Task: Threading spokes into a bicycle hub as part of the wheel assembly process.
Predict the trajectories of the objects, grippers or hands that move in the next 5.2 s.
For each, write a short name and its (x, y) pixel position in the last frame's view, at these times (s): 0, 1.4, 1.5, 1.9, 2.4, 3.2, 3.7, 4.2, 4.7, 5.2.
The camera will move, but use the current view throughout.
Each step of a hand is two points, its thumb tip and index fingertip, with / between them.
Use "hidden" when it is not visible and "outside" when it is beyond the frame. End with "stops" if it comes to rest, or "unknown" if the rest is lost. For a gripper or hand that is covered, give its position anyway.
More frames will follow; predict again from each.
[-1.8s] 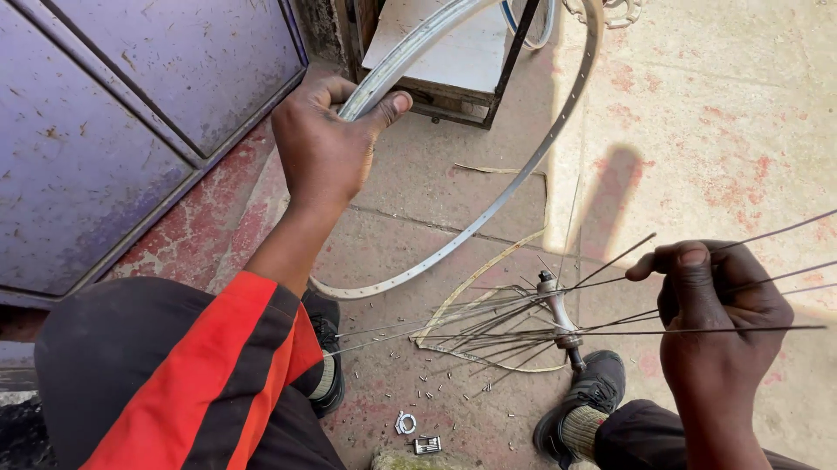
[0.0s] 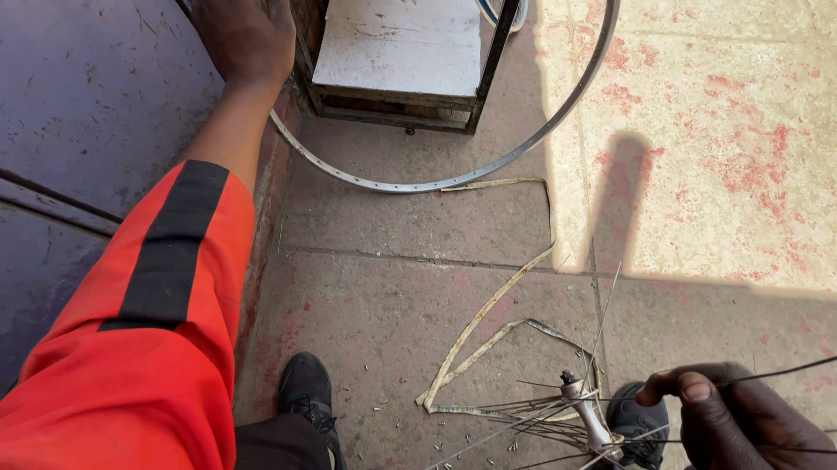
silver bicycle hub with spokes: (588, 418) (539, 378) (520, 373) (481, 355) (467, 339) (484, 363) (494, 376) (484, 360) (454, 329) (485, 351)
right hand: (684, 380)/(646, 403) (679, 277)/(641, 307) (674, 278)/(641, 307) (657, 284)/(719, 248) (507, 409)/(529, 351) (560, 373)/(569, 377) (523, 393)/(509, 351) (551, 379)/(538, 349) (556, 374)/(573, 365) (509, 397)/(530, 353)

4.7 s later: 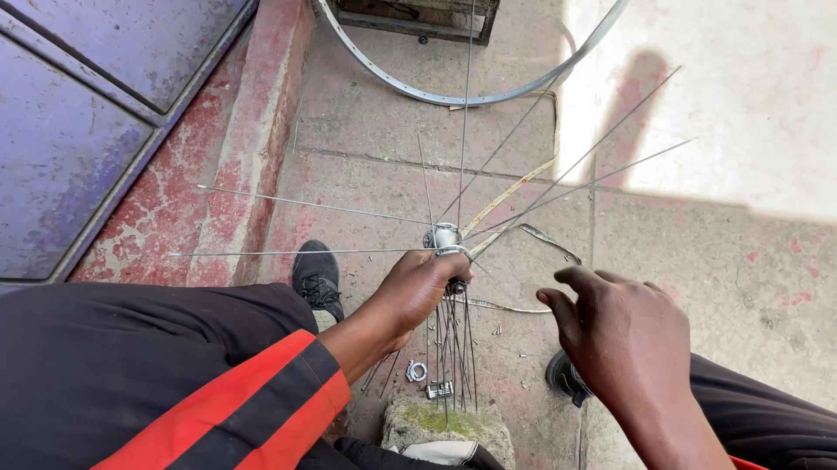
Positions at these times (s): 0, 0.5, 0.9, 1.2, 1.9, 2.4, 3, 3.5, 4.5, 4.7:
silver bicycle hub with spokes: (447, 248) (475, 269) (463, 264) (459, 259) (423, 229) (454, 274) (449, 269) (449, 287) (445, 275) (449, 274)
left hand: (468, 271)/(458, 279) (469, 249)/(469, 290) (456, 258)/(452, 265) (455, 254)/(459, 253) (432, 226)/(428, 232) (468, 274)/(465, 281) (466, 283)/(457, 281) (462, 297)/(451, 301) (456, 274)/(439, 282) (458, 274)/(448, 281)
right hand: (542, 292)/(559, 288) (496, 314)/(518, 273) (512, 297)/(521, 306) (510, 307)/(523, 313) (446, 363)/(429, 381) (479, 333)/(458, 345) (471, 352)/(450, 360) (468, 344)/(435, 363) (446, 361)/(460, 405) (463, 340)/(496, 374)

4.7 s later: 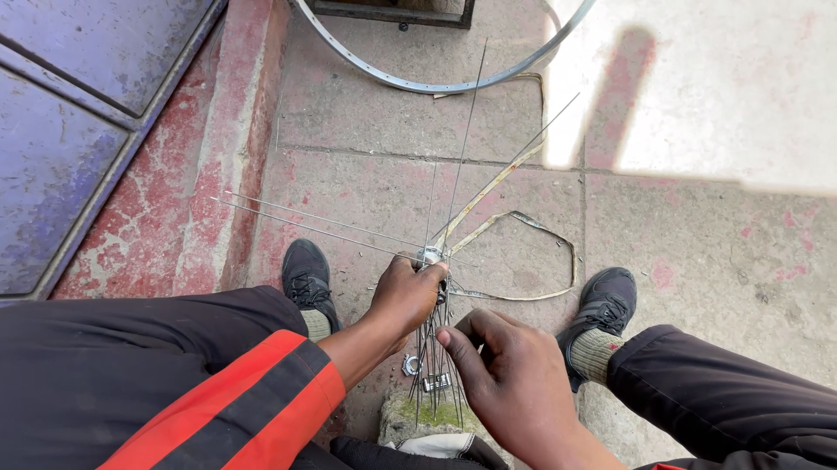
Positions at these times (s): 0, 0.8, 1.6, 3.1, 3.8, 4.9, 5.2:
silver bicycle hub with spokes: (433, 265) (435, 264) (442, 261) (439, 280) (434, 262) (450, 249) (465, 254)
left hand: (442, 265)/(433, 272) (455, 260)/(435, 267) (452, 253)/(440, 264) (451, 248)/(436, 269) (436, 226)/(425, 257) (458, 265)/(456, 241) (468, 276)/(468, 243)
right hand: (445, 332)/(480, 364) (483, 311)/(470, 306) (458, 302)/(478, 305) (480, 286)/(476, 290) (440, 298)/(450, 294) (470, 254)/(467, 244) (471, 265)/(468, 248)

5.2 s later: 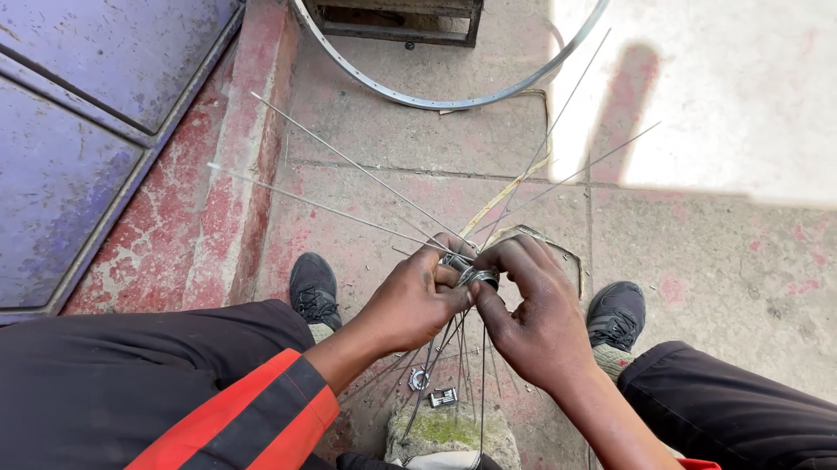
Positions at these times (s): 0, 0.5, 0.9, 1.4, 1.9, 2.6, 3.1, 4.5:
silver bicycle hub with spokes: (471, 272) (477, 258) (498, 265) (493, 273) (481, 291) (498, 277) (491, 265) (466, 262)
left hand: (474, 293)/(474, 261) (458, 292)/(466, 285) (453, 297)/(446, 273) (432, 242)/(437, 234) (492, 247)/(486, 252) (480, 278)/(461, 243) (495, 299)/(463, 258) (462, 287)/(438, 282)
right hand: (477, 283)/(475, 267) (489, 269)/(492, 275) (512, 257)/(505, 265) (510, 257)/(504, 272) (486, 283)/(493, 294) (529, 249)/(515, 258) (522, 237)/(511, 236) (493, 298)/(490, 287)

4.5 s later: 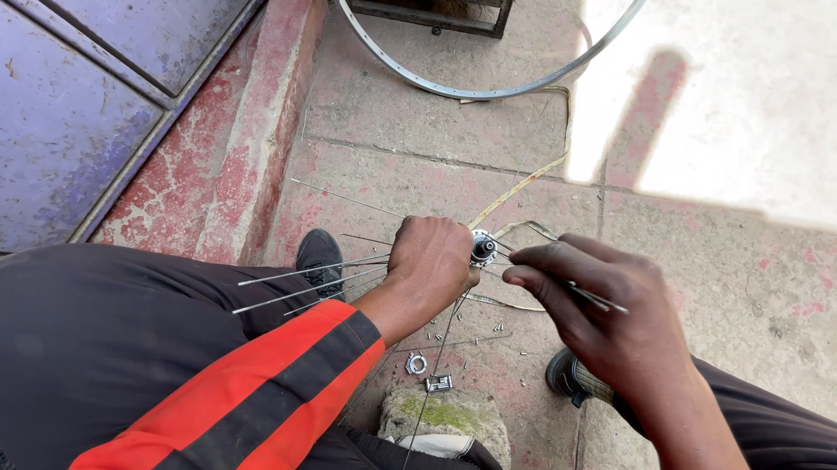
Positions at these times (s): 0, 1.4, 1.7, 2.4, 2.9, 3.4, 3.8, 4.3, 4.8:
silver bicycle hub with spokes: (479, 248) (478, 248) (478, 247) (501, 243) (531, 222) (504, 240) (478, 258) (455, 247) (466, 266)
left hand: (473, 273)/(448, 265) (477, 270)/(450, 264) (472, 269)/(450, 262) (505, 266)/(460, 238) (492, 235)/(508, 217) (461, 254)/(524, 213) (475, 294)/(493, 248) (457, 278)/(455, 228) (471, 301)/(460, 250)
right hand: (512, 277)/(509, 267) (519, 262)/(512, 251) (507, 263)/(510, 270) (507, 272)/(512, 272) (486, 243)/(481, 271) (495, 271)/(516, 304) (494, 284)/(493, 281) (601, 303)/(613, 314) (599, 275)/(630, 327)

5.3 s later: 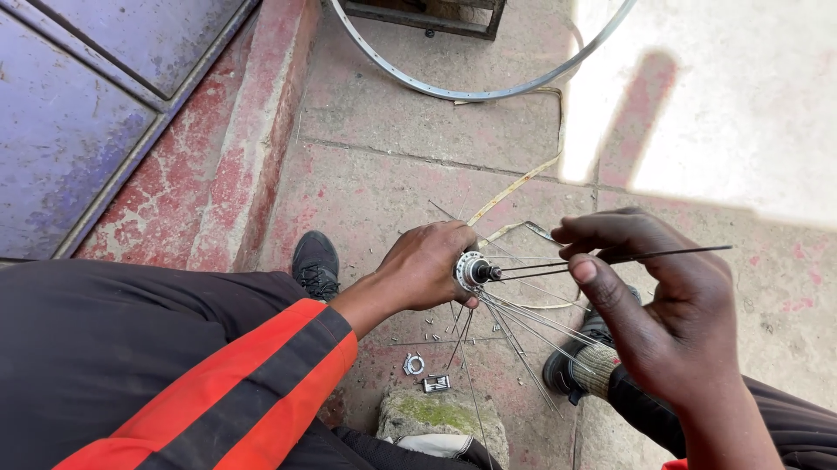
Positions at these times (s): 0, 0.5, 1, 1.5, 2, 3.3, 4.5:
silver bicycle hub with spokes: (472, 272) (473, 267) (480, 271) (477, 261) (464, 245) (491, 292) (487, 292)
left hand: (478, 310)/(471, 257) (481, 306)/(475, 255) (482, 310)/(480, 263) (481, 302)/(477, 253) (466, 282)/(464, 237) (486, 309)/(479, 281) (487, 329)/(498, 287)
right hand: (579, 259)/(567, 233) (605, 273)/(578, 237) (593, 243)/(556, 254) (514, 287)/(519, 289) (501, 296)/(503, 299) (667, 222)/(664, 245) (594, 251)/(586, 222)

